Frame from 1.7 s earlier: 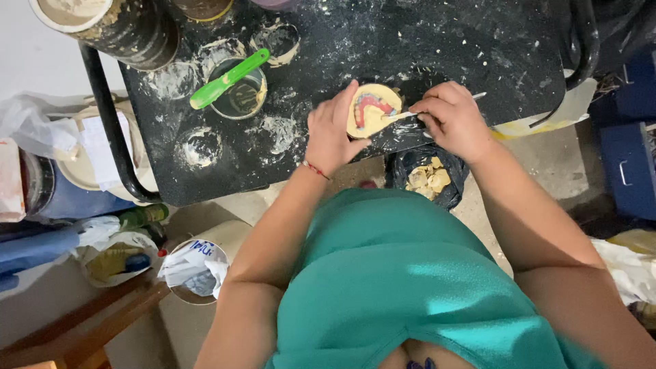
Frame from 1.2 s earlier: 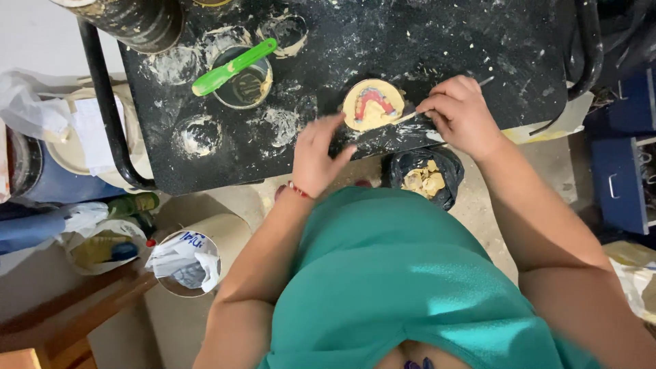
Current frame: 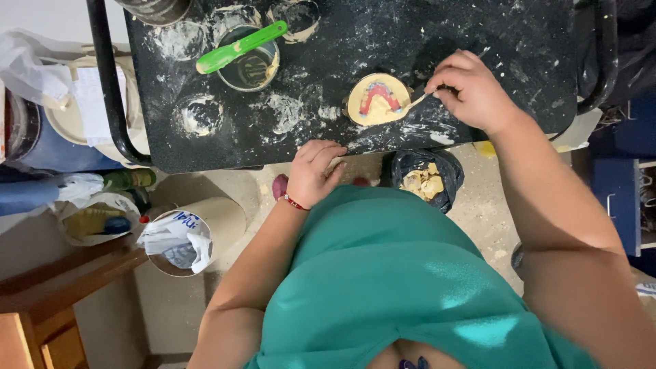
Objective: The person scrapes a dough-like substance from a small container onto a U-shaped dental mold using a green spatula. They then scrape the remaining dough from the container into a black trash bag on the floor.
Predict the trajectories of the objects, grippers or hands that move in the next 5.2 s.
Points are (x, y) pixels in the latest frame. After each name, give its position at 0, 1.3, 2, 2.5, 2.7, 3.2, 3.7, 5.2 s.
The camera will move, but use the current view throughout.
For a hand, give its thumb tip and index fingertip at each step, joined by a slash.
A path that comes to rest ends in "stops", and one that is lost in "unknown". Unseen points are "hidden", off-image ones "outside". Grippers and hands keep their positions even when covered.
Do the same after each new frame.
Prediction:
thin metal spatula: (444, 82) (449, 81) (448, 79) (454, 84) (455, 79) (454, 107) (442, 134) (462, 112)
left hand: (344, 162)/(344, 150) (344, 162)/(344, 150) (343, 163)/(345, 151) (344, 162)/(345, 151) (345, 148)/(344, 134) (353, 128)/(350, 76) (367, 136)/(358, 91) (348, 140)/(346, 119)
right hand: (437, 90)/(428, 90) (443, 87)/(432, 88) (438, 88)/(428, 86) (448, 88)/(434, 86) (444, 83)/(433, 80) (443, 108)/(440, 104) (434, 135)/(431, 130) (436, 115)/(427, 112)

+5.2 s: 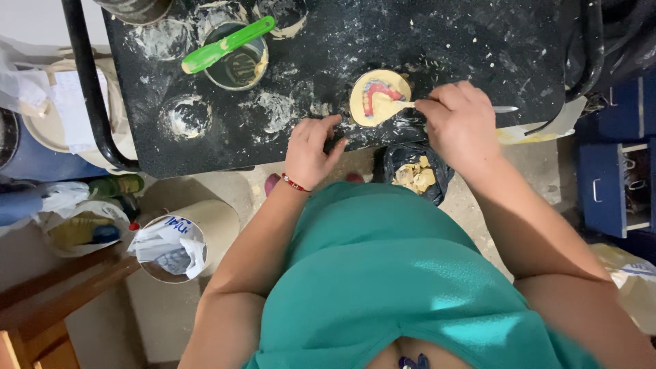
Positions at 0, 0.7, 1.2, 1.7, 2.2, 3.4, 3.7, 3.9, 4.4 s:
thin metal spatula: (455, 107) (462, 101) (447, 114) (447, 112) (449, 103) (430, 125) (429, 128) (425, 128) (430, 132)
left hand: (342, 139)/(339, 117) (341, 140)/(339, 119) (340, 140)/(340, 120) (340, 138)/(340, 119) (340, 139)/(340, 118) (342, 141)/(340, 124) (341, 151)/(340, 136) (332, 161)/(333, 148) (318, 168)/(320, 155)
right hand: (429, 110)/(420, 107) (430, 107)/(425, 105) (434, 113)/(430, 108) (435, 109)/(433, 106) (438, 102)/(438, 95) (419, 121)/(416, 114) (415, 124)/(411, 118) (414, 124)/(411, 115) (419, 126)/(418, 119)

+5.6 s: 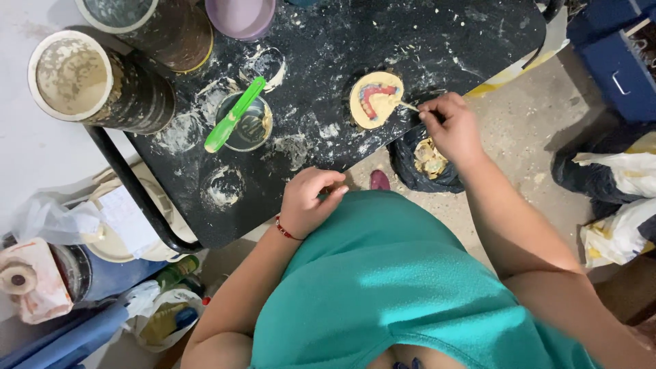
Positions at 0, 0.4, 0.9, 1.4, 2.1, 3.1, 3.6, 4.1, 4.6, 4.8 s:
thin metal spatula: (433, 116) (435, 115) (434, 115) (426, 117) (418, 123) (302, 122) (301, 114) (430, 111) (426, 119) (421, 127)
left hand: (345, 187)/(343, 176) (345, 186)/(344, 177) (345, 187)/(342, 177) (344, 188)/(343, 179) (339, 189)/(339, 180) (281, 131)/(235, 84) (283, 127)/(232, 82) (302, 147)/(267, 98) (354, 182)/(350, 147) (350, 182)/(349, 151)
right hand: (423, 114)/(422, 109) (424, 112)/(424, 109) (423, 113)/(424, 109) (415, 115)/(417, 111) (408, 124)/(409, 120) (314, 133)/(299, 123) (292, 115)/(300, 115) (425, 115)/(427, 106) (418, 120)/(417, 109) (411, 130)/(410, 121)

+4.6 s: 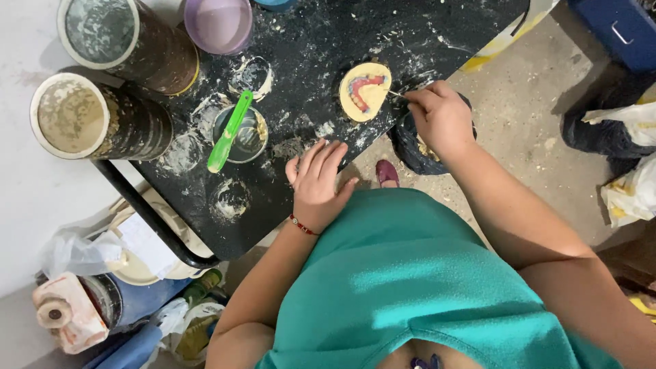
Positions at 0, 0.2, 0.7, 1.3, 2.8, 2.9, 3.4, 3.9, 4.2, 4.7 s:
thin metal spatula: (418, 104) (414, 113) (400, 131) (307, 117) (410, 100) (409, 99) (405, 86) (413, 84) stops
left hand: (355, 178)/(345, 144) (351, 178)/(345, 148) (343, 182)/(335, 153) (272, 160)/(219, 128) (349, 176)/(345, 161) (345, 174)/(343, 162) stops
right hand: (411, 106)/(408, 95) (405, 117)/(403, 108) (393, 134)/(391, 127) (308, 122)/(295, 115) (400, 109)/(400, 103) (393, 107)/(394, 103) (391, 92)/(392, 96) (397, 94)/(397, 93) stops

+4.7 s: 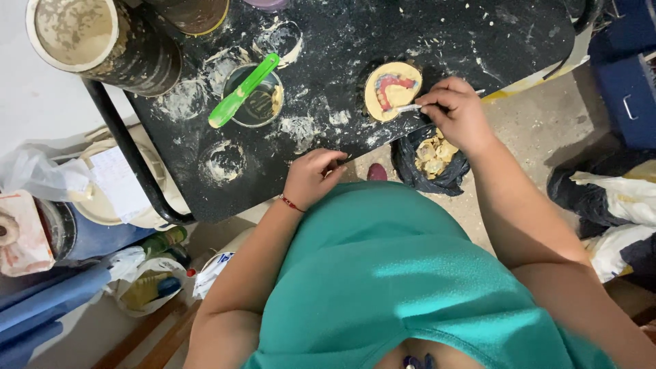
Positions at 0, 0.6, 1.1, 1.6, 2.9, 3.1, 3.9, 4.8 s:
thin metal spatula: (437, 100) (436, 101) (438, 100) (438, 101) (437, 97) (435, 96) (437, 117) (436, 104)
right hand: (421, 107)/(421, 103) (425, 106)/(424, 100) (423, 103)/(423, 99) (424, 106)/(425, 102) (415, 97)/(401, 104) (416, 101)/(410, 101) (422, 114)/(423, 111) (423, 100)/(425, 96)

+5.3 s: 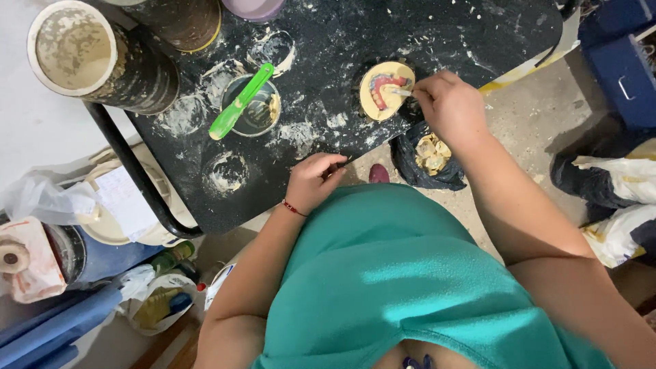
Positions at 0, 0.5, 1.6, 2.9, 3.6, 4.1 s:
thin metal spatula: (430, 97) (436, 106) (421, 80) (421, 78) (435, 99) (438, 113)
left hand: (344, 169)/(346, 159) (344, 170)/(345, 158) (358, 174)/(352, 146) (342, 171)/(342, 158) stops
right hand: (416, 94)/(417, 88) (425, 106)/(426, 100) (405, 85)/(401, 75) (404, 81)/(402, 76) (424, 100)/(425, 96) (425, 112)/(427, 109)

